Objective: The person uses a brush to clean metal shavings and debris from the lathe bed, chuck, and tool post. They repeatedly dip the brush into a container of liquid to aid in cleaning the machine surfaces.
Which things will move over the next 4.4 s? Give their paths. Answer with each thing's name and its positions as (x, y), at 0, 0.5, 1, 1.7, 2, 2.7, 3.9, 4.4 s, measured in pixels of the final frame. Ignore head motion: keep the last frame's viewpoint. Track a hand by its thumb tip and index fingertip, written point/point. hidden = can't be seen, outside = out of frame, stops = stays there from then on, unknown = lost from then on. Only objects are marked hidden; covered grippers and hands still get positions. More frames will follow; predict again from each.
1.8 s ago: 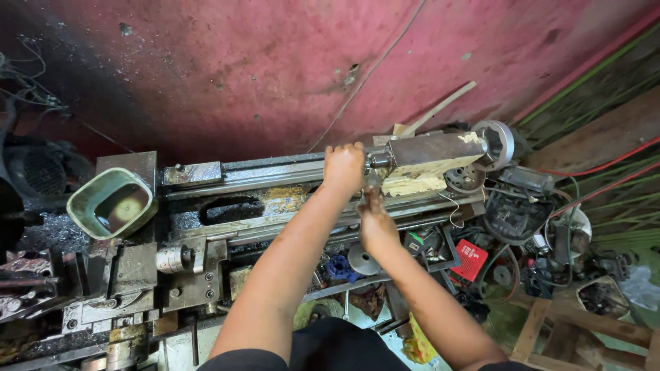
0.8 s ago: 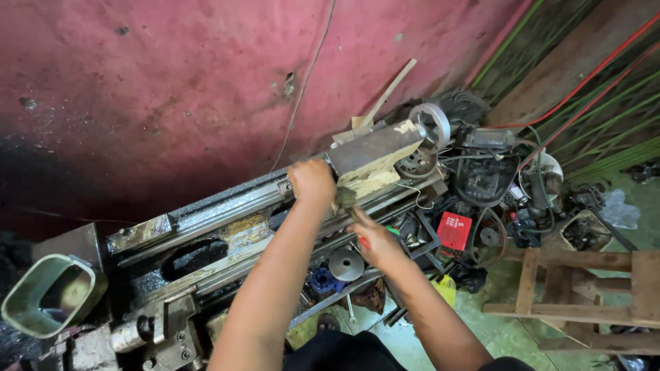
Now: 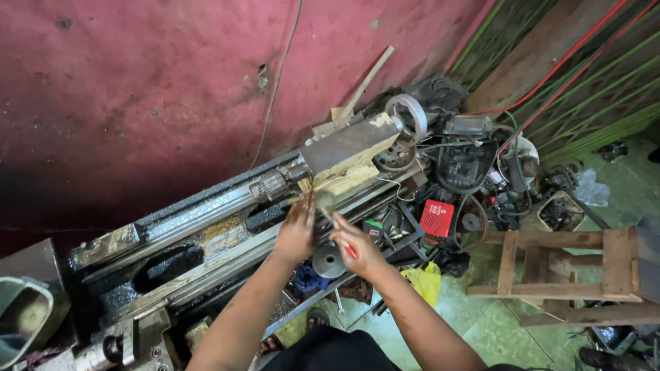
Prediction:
paintbrush with red-tipped wooden handle: (335, 225) (391, 197) (339, 231) (326, 231) (315, 236) (381, 211) (284, 242) (264, 252)
left hand: (310, 228)/(314, 198) (333, 225)/(311, 194) (305, 205)/(307, 199) (299, 200)/(304, 202) (297, 207)/(310, 199) (282, 220)/(288, 210) (172, 257)/(161, 251) (238, 282)/(228, 249)
right hand: (340, 242)/(332, 242) (388, 212)/(384, 211) (342, 248)/(338, 248) (314, 242)/(312, 234) (309, 258)/(307, 253) (380, 215)/(378, 212) (282, 240)/(276, 241) (255, 257)/(254, 258)

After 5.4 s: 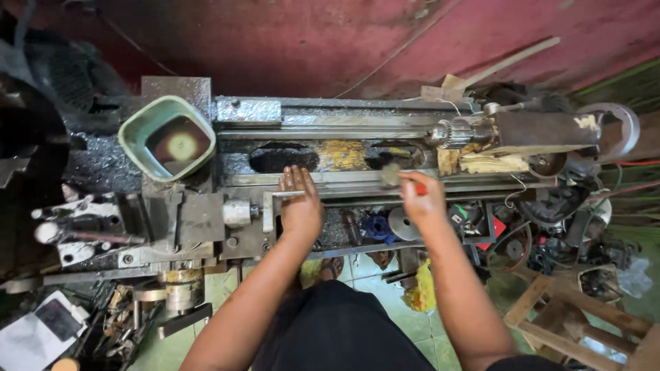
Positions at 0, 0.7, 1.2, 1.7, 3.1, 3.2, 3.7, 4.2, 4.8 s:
paintbrush with red-tipped wooden handle: (404, 180) (309, 173) (255, 160) (387, 84) (371, 144) (386, 127) (381, 112) (300, 106) (294, 117)
left hand: (317, 203)/(304, 172) (299, 219)/(288, 223) (295, 223)/(285, 225) (293, 221)/(292, 225) (317, 204)/(291, 167) (318, 203)/(294, 166) (322, 203)/(304, 170) stops
right hand: (407, 189)/(395, 183) (311, 171)/(300, 174) (252, 163)/(244, 166) (411, 82)/(404, 73) (369, 142)/(368, 140) (384, 127)/(382, 122) (377, 113)/(386, 117) (296, 105)/(299, 116) (285, 111)/(286, 116)

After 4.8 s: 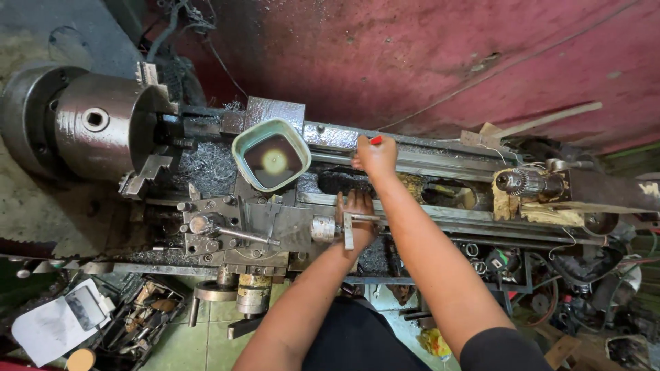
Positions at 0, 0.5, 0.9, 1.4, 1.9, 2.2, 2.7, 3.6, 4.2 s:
paintbrush with red-tipped wooden handle: (368, 146) (357, 152) (379, 142) (322, 144) (290, 154) (268, 158) (301, 144) (366, 156) (336, 166)
left hand: (377, 227)/(365, 195) (377, 226)/(369, 197) (378, 229)/(367, 197) (377, 225)/(366, 194) (378, 224)/(361, 195) (379, 220)/(360, 193) (392, 216)/(373, 191) (380, 223)/(368, 192) (376, 207)/(369, 193)
right hand: (361, 140)/(360, 145) (357, 140)/(354, 150) (385, 133)/(378, 138) (321, 145)/(316, 141) (283, 156)/(283, 153) (261, 161)/(264, 159) (298, 144)/(295, 142) (373, 152)/(366, 151) (329, 170)/(326, 165)

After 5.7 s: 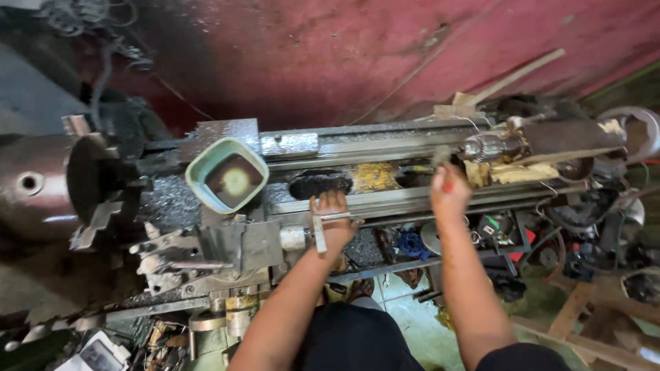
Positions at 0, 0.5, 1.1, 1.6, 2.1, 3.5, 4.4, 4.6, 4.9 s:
paintbrush with red-tipped wooden handle: (444, 170) (368, 184) (468, 182) (387, 180) (402, 155) (307, 164) (351, 152) (378, 153) (327, 157)
left hand: (359, 223)/(338, 194) (358, 204)/(340, 183) (429, 190)/(413, 159) (368, 197)/(340, 177) (339, 198)/(320, 187) (331, 187)/(295, 170) (332, 187)/(300, 174) stops
right hand: (439, 169)/(442, 168) (364, 190)/(362, 181) (464, 169)/(466, 168) (379, 184)/(380, 174) (393, 166)/(397, 156) (312, 167)/(313, 168) (352, 157)/(346, 154) (377, 157)/(373, 154) (323, 164)/(321, 161)

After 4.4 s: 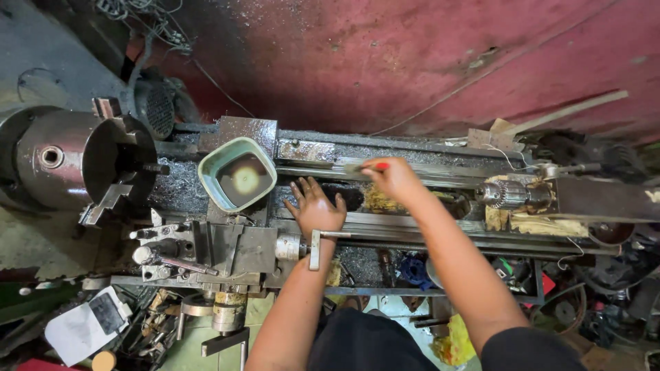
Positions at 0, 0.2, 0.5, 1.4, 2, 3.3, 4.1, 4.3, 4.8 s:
paintbrush with red-tipped wooden handle: (365, 168) (394, 173) (340, 169) (432, 181) (366, 150) (298, 148) (296, 113) (328, 133) (289, 241)
left hand: (340, 199)/(310, 180) (339, 198)/(311, 181) (338, 197)/(310, 182) (335, 197)/(316, 187) (332, 196)/(320, 193) (335, 197)/(323, 193) (350, 227)/(337, 203) (346, 280)/(347, 261) (259, 319)/(258, 309)
right hand: (365, 173)/(360, 168) (392, 177)/(389, 173) (335, 175)/(333, 171) (431, 185)/(428, 180) (361, 150)/(356, 151) (295, 152)/(291, 149) (289, 114)/(288, 109) (322, 132)/(324, 122) (282, 247)/(280, 241)

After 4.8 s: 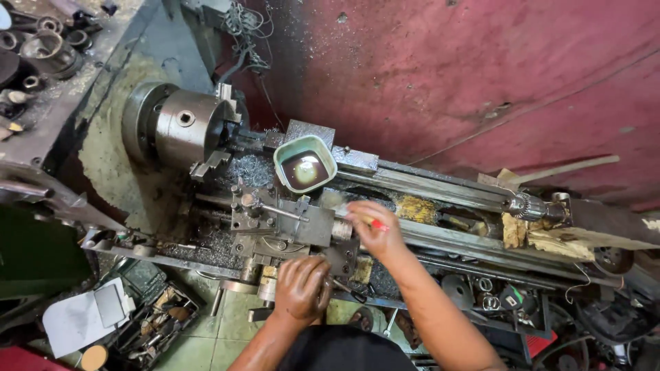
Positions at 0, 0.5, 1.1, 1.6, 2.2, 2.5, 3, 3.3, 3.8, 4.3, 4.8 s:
paintbrush with red-tipped wooden handle: (356, 215) (378, 217) (370, 233) (342, 228) (336, 230) (345, 236) (405, 211) (424, 230) (458, 263) (471, 282) (476, 287)
pale green square plastic container: (305, 165) (306, 162) (309, 164) (314, 143) (306, 156) (308, 156) (339, 172) (351, 163) (349, 154) (394, 196) (404, 208)
left hand: (327, 275)/(328, 265) (288, 162)/(284, 144) (284, 166)/(276, 157) (283, 144)/(274, 143) (270, 166)/(261, 168) (271, 164)/(262, 164) (308, 181)/(296, 180) (320, 163)/(313, 161) (326, 160)/(323, 145) (381, 179)/(384, 178) (397, 182)/(398, 182)
right hand: (350, 219)/(347, 215) (369, 223)/(370, 216) (360, 239)/(359, 232) (334, 231)/(329, 227) (326, 228)/(323, 222) (332, 238)/(334, 236) (395, 214)/(394, 206) (420, 234)/(419, 226) (454, 263)/(453, 256) (470, 283)/(467, 275) (476, 290)/(473, 282)

